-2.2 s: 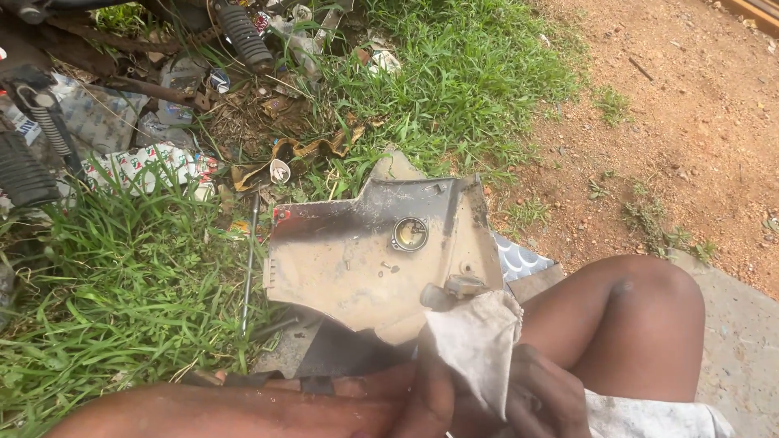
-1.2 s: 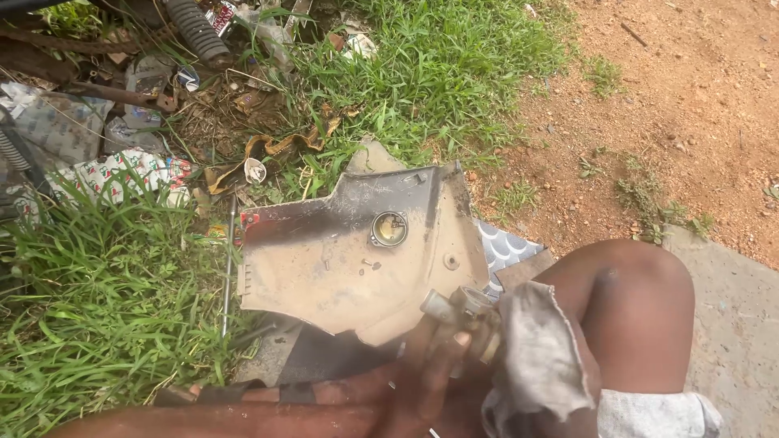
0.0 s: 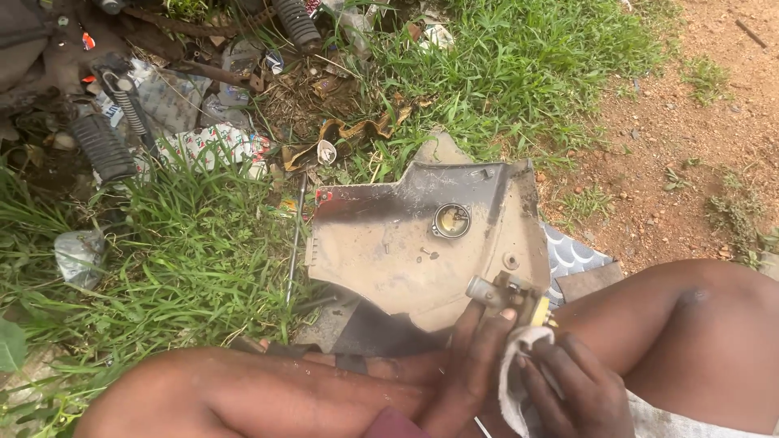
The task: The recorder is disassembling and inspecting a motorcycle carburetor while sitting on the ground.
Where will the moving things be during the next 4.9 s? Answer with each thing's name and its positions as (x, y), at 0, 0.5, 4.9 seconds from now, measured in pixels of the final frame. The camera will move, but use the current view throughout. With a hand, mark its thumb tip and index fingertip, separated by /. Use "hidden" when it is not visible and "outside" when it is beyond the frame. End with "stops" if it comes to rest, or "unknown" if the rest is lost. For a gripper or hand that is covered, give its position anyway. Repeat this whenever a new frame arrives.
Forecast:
carburetor body with yellow float: (514, 303) (337, 238) hidden
left hand: (503, 311)/(511, 285) (308, 248)/(343, 237) unknown

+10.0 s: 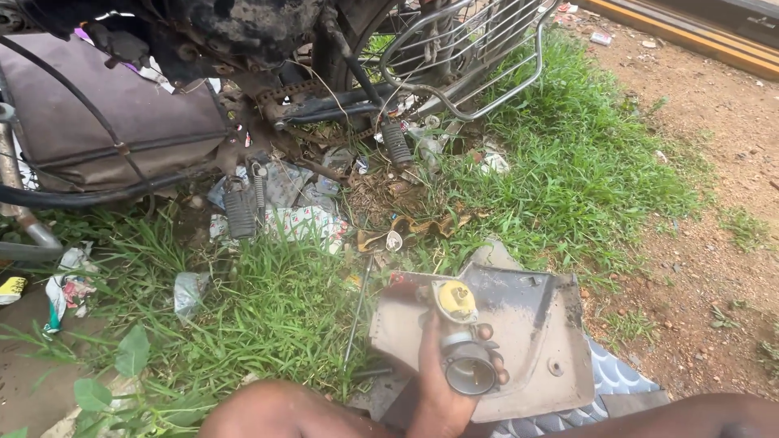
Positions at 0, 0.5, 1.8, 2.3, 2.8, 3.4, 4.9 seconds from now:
carburetor body with yellow float: (454, 309) (466, 332) (477, 347) (490, 342) (501, 338) (493, 338) (457, 363)
round metal float bowl: (470, 371) (488, 404) hidden hidden (557, 357) (544, 354) (481, 341)
left hand: (429, 316)/(464, 314) (440, 331)/(482, 334) (446, 336)/(494, 332) unknown

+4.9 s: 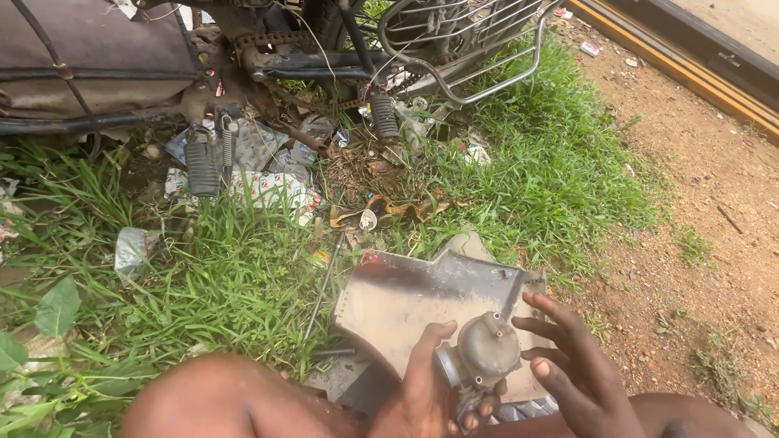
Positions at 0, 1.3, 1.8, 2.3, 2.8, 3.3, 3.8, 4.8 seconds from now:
carburetor body with yellow float: (463, 365) (496, 381) (497, 381) (494, 383) (491, 381) (493, 382) (496, 383) (432, 326)
round metal float bowl: (491, 346) (516, 371) (519, 375) (519, 380) (524, 384) (527, 384) (528, 385) (420, 338)
left hand: (450, 322)/(507, 361) (501, 354)/(491, 343) (500, 362)/(492, 349) (489, 373)/(487, 357) (521, 412)/(500, 357) (523, 414)/(503, 361) (513, 405)/(502, 361) (365, 312)/(434, 322)
right hand: (530, 370)/(535, 304) (510, 389)/(511, 337) (515, 385)/(513, 334) (521, 389)/(516, 345) (530, 393)/(527, 345) (532, 394)/(528, 347) (527, 400)/(531, 348) (458, 340)/(450, 324)

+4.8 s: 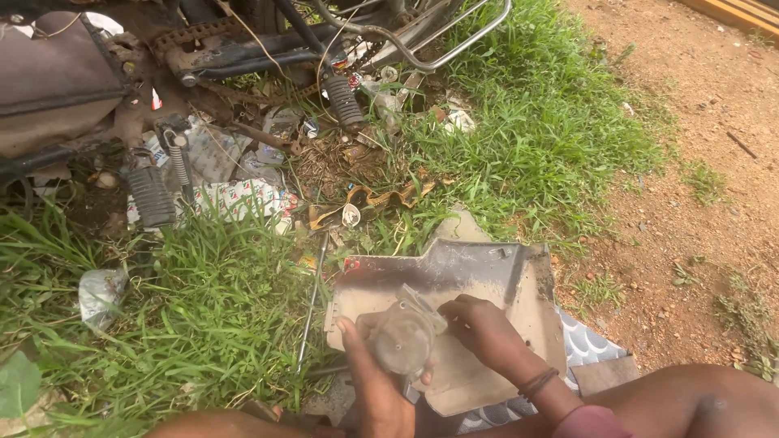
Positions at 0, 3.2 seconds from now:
carburetor body with yellow float: (411, 326) (448, 321)
round metal float bowl: (400, 342) (439, 332)
left hand: (335, 327)/(415, 320) (391, 304)/(437, 312)

